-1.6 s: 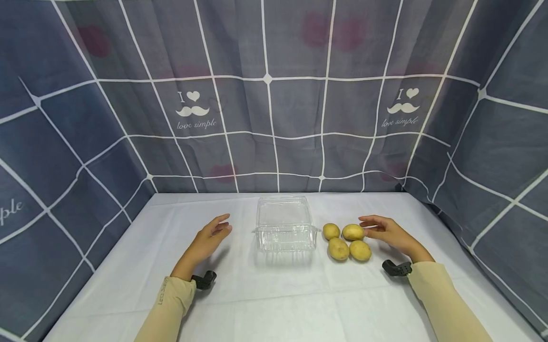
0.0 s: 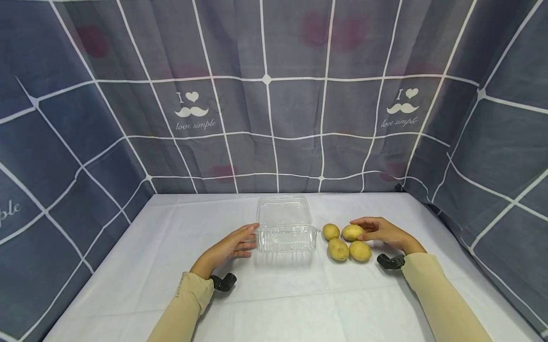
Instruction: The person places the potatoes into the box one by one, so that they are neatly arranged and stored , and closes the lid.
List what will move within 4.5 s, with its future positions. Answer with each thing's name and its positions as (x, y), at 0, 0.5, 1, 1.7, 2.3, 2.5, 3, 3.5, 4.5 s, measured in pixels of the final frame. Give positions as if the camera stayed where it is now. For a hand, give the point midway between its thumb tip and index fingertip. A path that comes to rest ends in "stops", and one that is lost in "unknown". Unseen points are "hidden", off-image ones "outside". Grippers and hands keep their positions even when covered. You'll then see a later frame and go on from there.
yellow potato: (353, 233) (353, 233) (355, 230) (358, 225) (354, 223) (353, 223) (348, 223) (340, 222) (320, 227)
left hand: (254, 230) (254, 232) (255, 236) (258, 242) (259, 245) stops
right hand: (355, 233) (354, 234) (356, 230) (361, 225) (357, 223) (355, 223) (350, 224) (342, 224) (322, 228)

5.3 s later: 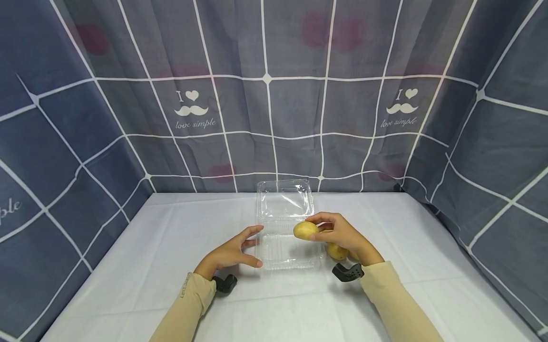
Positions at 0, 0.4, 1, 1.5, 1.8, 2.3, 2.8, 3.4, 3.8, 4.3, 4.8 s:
yellow potato: (306, 231) (298, 234) (290, 237) (285, 239) (282, 244) (278, 251) stops
right hand: (307, 232) (299, 235) (291, 238) (284, 241) (280, 245) (277, 253) (275, 256) (275, 257) (276, 252) (283, 242) (293, 238)

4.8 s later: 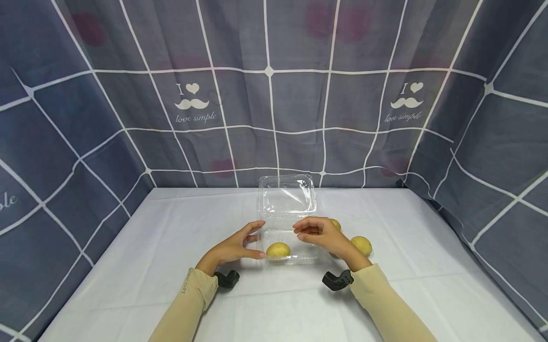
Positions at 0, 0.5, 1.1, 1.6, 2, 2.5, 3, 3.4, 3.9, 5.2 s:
right hand: (295, 234) (305, 231) (327, 225) (343, 220) (351, 220) (356, 224) (359, 232) (359, 239) (359, 245) (361, 241)

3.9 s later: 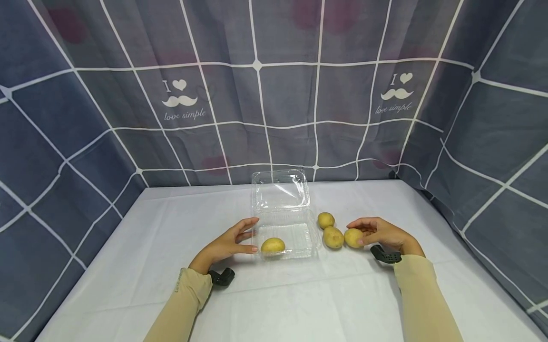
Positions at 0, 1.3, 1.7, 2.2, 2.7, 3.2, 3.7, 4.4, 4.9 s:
yellow potato: (355, 238) (355, 233) (354, 228) (352, 221) (349, 214) (346, 211) (337, 210) (326, 212) (317, 213)
right hand: (353, 238) (354, 234) (352, 228) (350, 220) (347, 213) (345, 211) (338, 210) (326, 212) (317, 214)

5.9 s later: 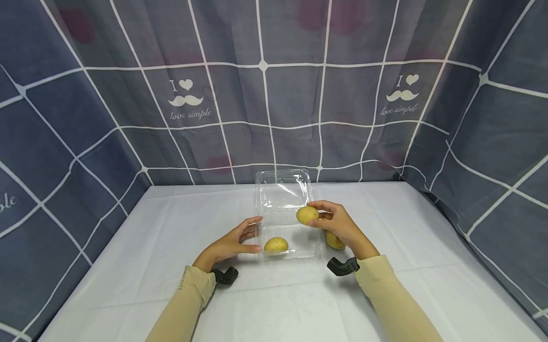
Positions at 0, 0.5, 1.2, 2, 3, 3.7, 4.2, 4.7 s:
yellow potato: (307, 216) (300, 217) (290, 219) (283, 220) (276, 224) (273, 227) stops
right hand: (307, 215) (299, 217) (290, 219) (282, 220) (275, 223) (271, 227) stops

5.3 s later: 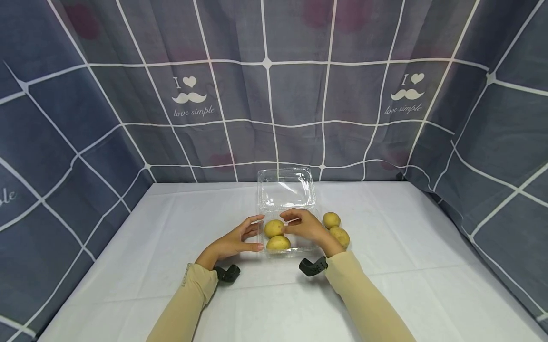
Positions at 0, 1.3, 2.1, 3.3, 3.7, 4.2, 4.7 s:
right hand: (279, 224) (289, 223) (305, 218) (333, 220) (339, 222) (342, 229) (341, 236)

